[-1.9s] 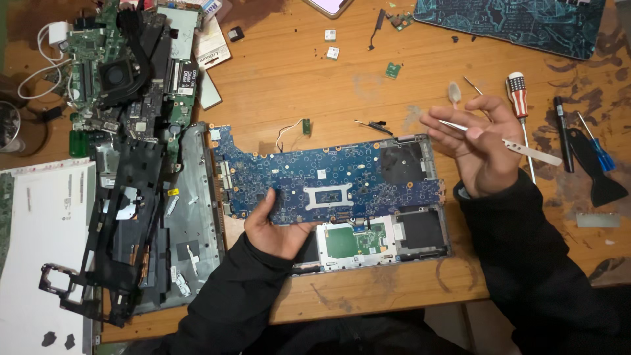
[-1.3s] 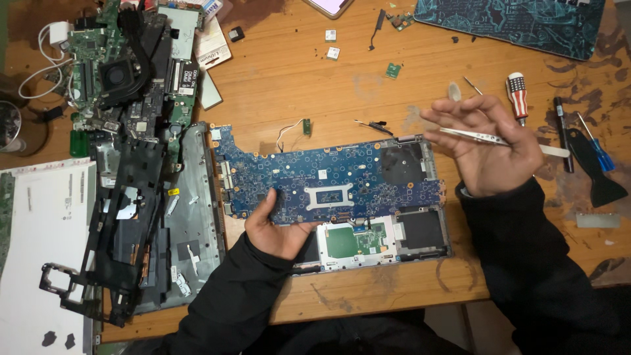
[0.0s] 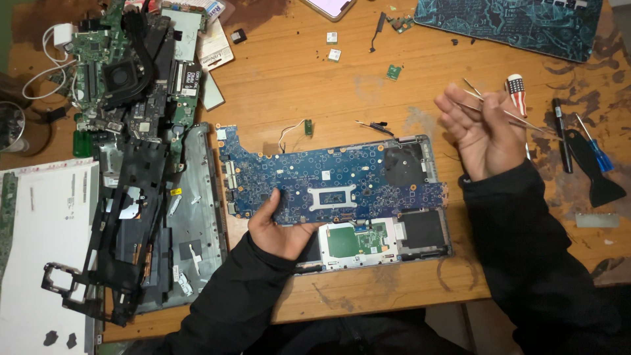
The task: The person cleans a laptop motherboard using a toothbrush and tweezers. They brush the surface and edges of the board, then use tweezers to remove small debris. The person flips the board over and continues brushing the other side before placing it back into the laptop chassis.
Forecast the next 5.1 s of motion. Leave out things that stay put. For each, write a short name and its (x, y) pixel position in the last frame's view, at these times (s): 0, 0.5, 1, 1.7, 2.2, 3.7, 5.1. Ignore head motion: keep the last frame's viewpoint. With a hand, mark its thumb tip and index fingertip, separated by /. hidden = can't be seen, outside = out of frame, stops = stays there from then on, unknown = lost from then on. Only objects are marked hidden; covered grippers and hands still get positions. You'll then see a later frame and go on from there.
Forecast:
right hand: (493, 97)/(485, 105) (495, 96)/(490, 101) (495, 94)/(490, 101) (497, 93)/(494, 106) (477, 105)/(473, 97) (485, 102)/(481, 106) (513, 87)/(505, 95)

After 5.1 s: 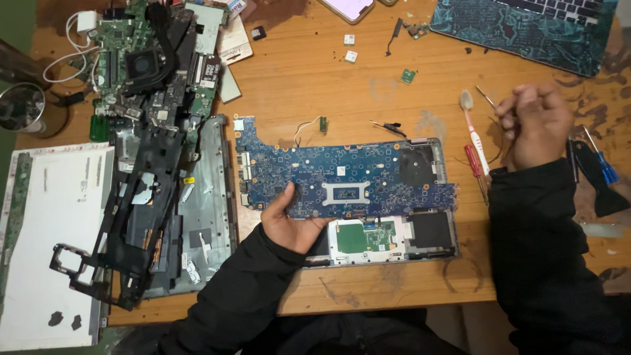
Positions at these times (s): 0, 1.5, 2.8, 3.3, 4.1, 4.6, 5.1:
blue laptop motherboard: (343, 180) (356, 189) (372, 231) stops
metal tweezers: (515, 130) (499, 127) (468, 148) (467, 174) (401, 191) (394, 204) (392, 206)
left hand: (291, 183)/(321, 167) (302, 192)/(332, 175) (337, 214)/(359, 209) (332, 201)/(359, 202) (337, 198)/(359, 192) (330, 194)/(353, 186) (331, 196)/(353, 190)
right hand: (530, 94)/(521, 102) (508, 98)/(502, 105) (481, 127)/(481, 112) (457, 164)/(431, 149) (375, 186)/(378, 174) (365, 197)/(371, 189) (363, 198)/(371, 193)

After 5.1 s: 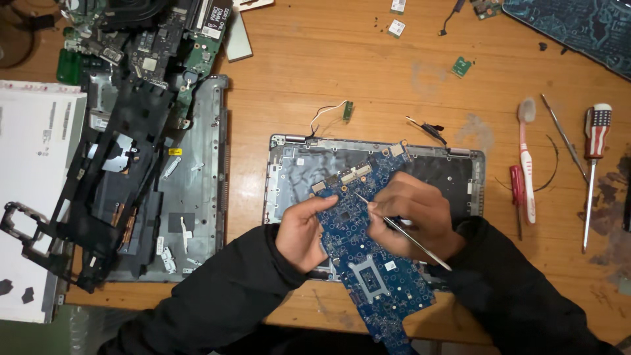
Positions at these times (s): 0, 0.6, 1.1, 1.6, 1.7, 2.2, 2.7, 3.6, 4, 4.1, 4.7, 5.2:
blue laptop motherboard: (373, 251) (370, 252) (370, 253) (371, 253) (371, 254) (371, 254) (371, 255) (371, 254) (372, 255) (371, 253) (368, 236) (355, 216)
metal tweezers: (403, 233) (402, 232) (398, 230) (400, 230) (400, 230) (400, 231) (396, 230) (397, 230) (400, 233) (398, 230) (457, 186) (474, 184)
left hand: (332, 198)/(358, 197) (331, 198)/(358, 200) (333, 200)/(360, 200) (333, 200)/(357, 200) (333, 200)/(358, 200) (334, 201)/(360, 203) (333, 202)/(360, 202) (333, 202)/(361, 202) (334, 202)/(360, 203) (332, 202)/(359, 204) (320, 185)/(350, 174) (288, 173)/(319, 157)
right hand: (370, 215)/(381, 213) (370, 216)/(380, 213) (369, 216)/(378, 213) (370, 216)/(378, 212) (369, 216)/(376, 212) (368, 216)/(379, 213) (367, 218)/(378, 214) (367, 216)/(378, 213) (367, 218)/(378, 215) (367, 217)/(379, 212) (430, 167)/(444, 144) (451, 162)/(455, 147)

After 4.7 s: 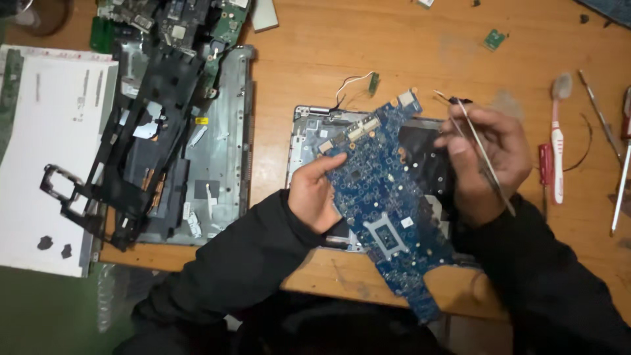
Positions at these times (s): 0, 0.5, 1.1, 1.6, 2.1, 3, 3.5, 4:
blue laptop motherboard: (387, 208) (376, 187) (377, 186) (383, 191) stops
metal tweezers: (484, 158) (503, 157) (504, 154) (508, 153) (521, 146) (542, 145) (552, 147) (545, 143)
left hand: (342, 155)/(372, 145) (310, 141)/(342, 126) (308, 139)/(341, 127) (314, 142)/(353, 126) (317, 143)/(356, 125) stops
right hand: (457, 138)/(473, 114) (479, 134)/(484, 118) (478, 143)/(480, 101) (484, 144)/(483, 94) (513, 138)/(493, 94) (553, 124)/(513, 104) (561, 121)/(522, 92) (591, 112)/(507, 105)

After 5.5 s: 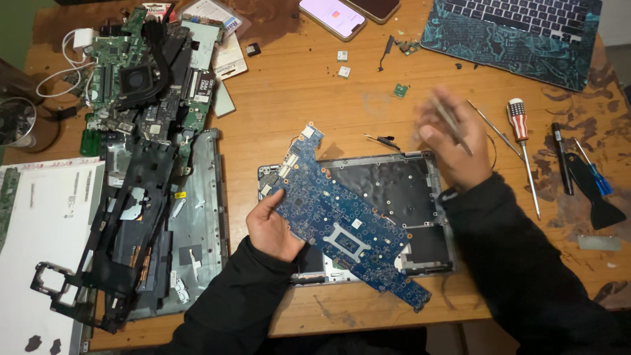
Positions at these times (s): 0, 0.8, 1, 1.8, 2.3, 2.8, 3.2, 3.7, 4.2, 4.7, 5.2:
metal tweezers: (450, 124) (486, 108) (492, 92) hidden hidden hidden hidden hidden (471, 126) (448, 134) (400, 192)
right hand: (428, 131)/(435, 93) (499, 96)/(486, 82) (497, 95)/(499, 81) (469, 102)/(466, 104) (474, 102)/(470, 105) (474, 104)/(469, 109) (479, 101)/(473, 103) (471, 109)/(466, 112) (448, 119)/(448, 103) (451, 117)/(434, 112) (399, 168)/(385, 164)

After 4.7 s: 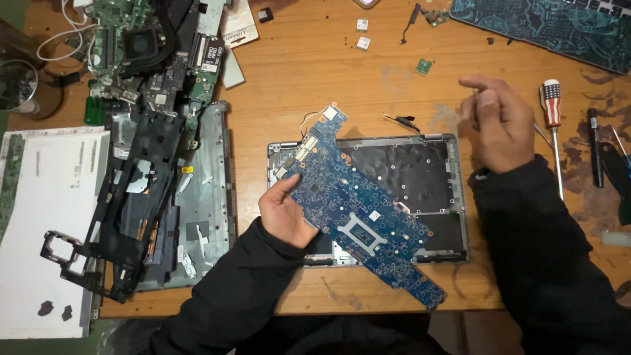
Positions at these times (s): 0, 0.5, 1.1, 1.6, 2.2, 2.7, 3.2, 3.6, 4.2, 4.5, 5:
metal tweezers: (477, 110) (419, 173) (418, 177) (414, 166) (408, 163) (407, 171) (408, 174) (409, 174) (408, 172) (414, 170) (410, 175)
right hand: (483, 91)/(463, 85) (420, 146)/(404, 142) (381, 182)/(374, 172) (386, 170)/(381, 165) (383, 171)/(374, 157) (376, 178)/(369, 166) (375, 179)/(370, 172) (375, 179)/(370, 173) (374, 178)/(369, 176) (380, 176)/(376, 173) (374, 179)/(371, 176)

